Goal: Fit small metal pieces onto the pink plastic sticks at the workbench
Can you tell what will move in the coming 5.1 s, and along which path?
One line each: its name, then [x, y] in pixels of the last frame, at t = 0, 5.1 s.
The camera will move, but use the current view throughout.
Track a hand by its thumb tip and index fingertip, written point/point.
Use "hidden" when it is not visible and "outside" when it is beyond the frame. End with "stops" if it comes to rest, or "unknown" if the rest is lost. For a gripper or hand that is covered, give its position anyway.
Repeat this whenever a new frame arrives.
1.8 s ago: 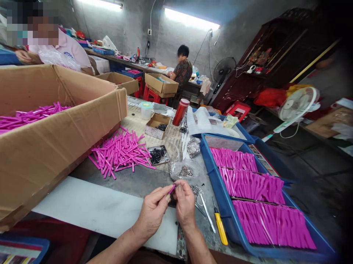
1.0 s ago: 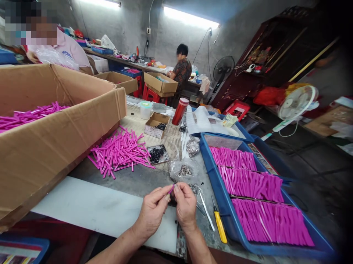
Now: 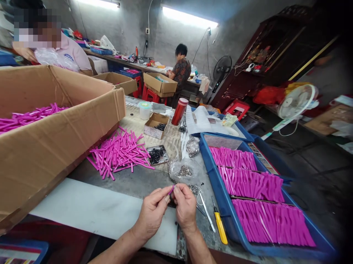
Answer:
pink plastic stick: [171, 191] outside
left hand: [169, 197]/[174, 188] outside

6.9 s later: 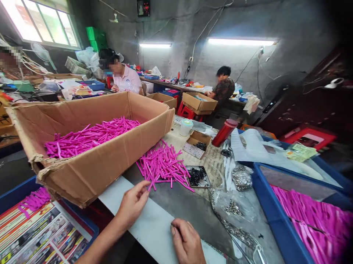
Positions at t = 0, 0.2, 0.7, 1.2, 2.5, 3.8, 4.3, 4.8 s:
pink plastic stick: [151, 186] [174, 213] [189, 212] [187, 191] [187, 190] [182, 188] [186, 190] [188, 189]
left hand: [148, 192]/[151, 185] [166, 224]/[169, 214] [191, 214]/[192, 223] [185, 194]/[189, 198] [185, 194]/[188, 199] [188, 190]/[183, 195] [190, 195]/[186, 200] [190, 192]/[193, 198]
right hand: [174, 228]/[172, 229] [188, 216]/[184, 208] [198, 205]/[195, 205] [205, 180]/[201, 182] [201, 179]/[201, 183] [190, 192]/[190, 197] [189, 192]/[192, 196] [194, 187]/[195, 192]

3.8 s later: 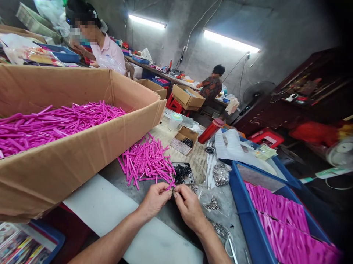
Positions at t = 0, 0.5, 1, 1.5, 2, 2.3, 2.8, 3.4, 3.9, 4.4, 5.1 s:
pink plastic stick: [168, 188] [172, 191] [174, 190] [174, 192] [173, 193] [173, 193] [175, 193] stops
left hand: [174, 191]/[169, 197] [175, 196]/[172, 201] [176, 193]/[179, 199] [176, 196]/[181, 199] [174, 195]/[178, 200] [176, 196]/[180, 201] [178, 197]/[175, 204] [177, 197]/[176, 201] stops
right hand: [176, 193]/[175, 198] [175, 193]/[178, 197] [181, 188]/[181, 193] [182, 186]/[182, 192] [182, 186]/[183, 193] [182, 186]/[182, 193] [186, 188]/[183, 192] [223, 198]/[219, 197] [212, 204]/[208, 206] [211, 202]/[208, 204] [216, 207]/[216, 215]

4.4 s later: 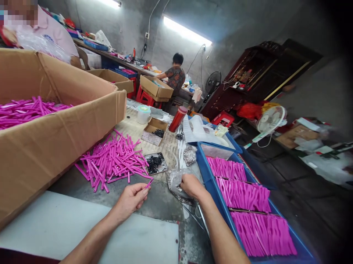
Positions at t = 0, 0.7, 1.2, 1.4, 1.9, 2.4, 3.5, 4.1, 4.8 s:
pink plastic stick: [148, 186] [148, 184] [148, 185] [148, 186] [148, 187] [148, 189] [165, 202] [169, 204] [169, 202]
left hand: [150, 189]/[150, 193] [150, 189]/[150, 193] [150, 190]/[150, 194] [150, 190]/[150, 194] [150, 191]/[150, 195] [148, 193]/[152, 190] [164, 209]/[171, 197] stops
right hand: [182, 183]/[181, 185] [184, 186]/[184, 193] [171, 208]/[168, 210] [173, 208]/[169, 209] [170, 209]/[167, 212] [171, 207]/[167, 210] [175, 202]/[174, 205] [176, 202]/[175, 204] [174, 200]/[171, 202]

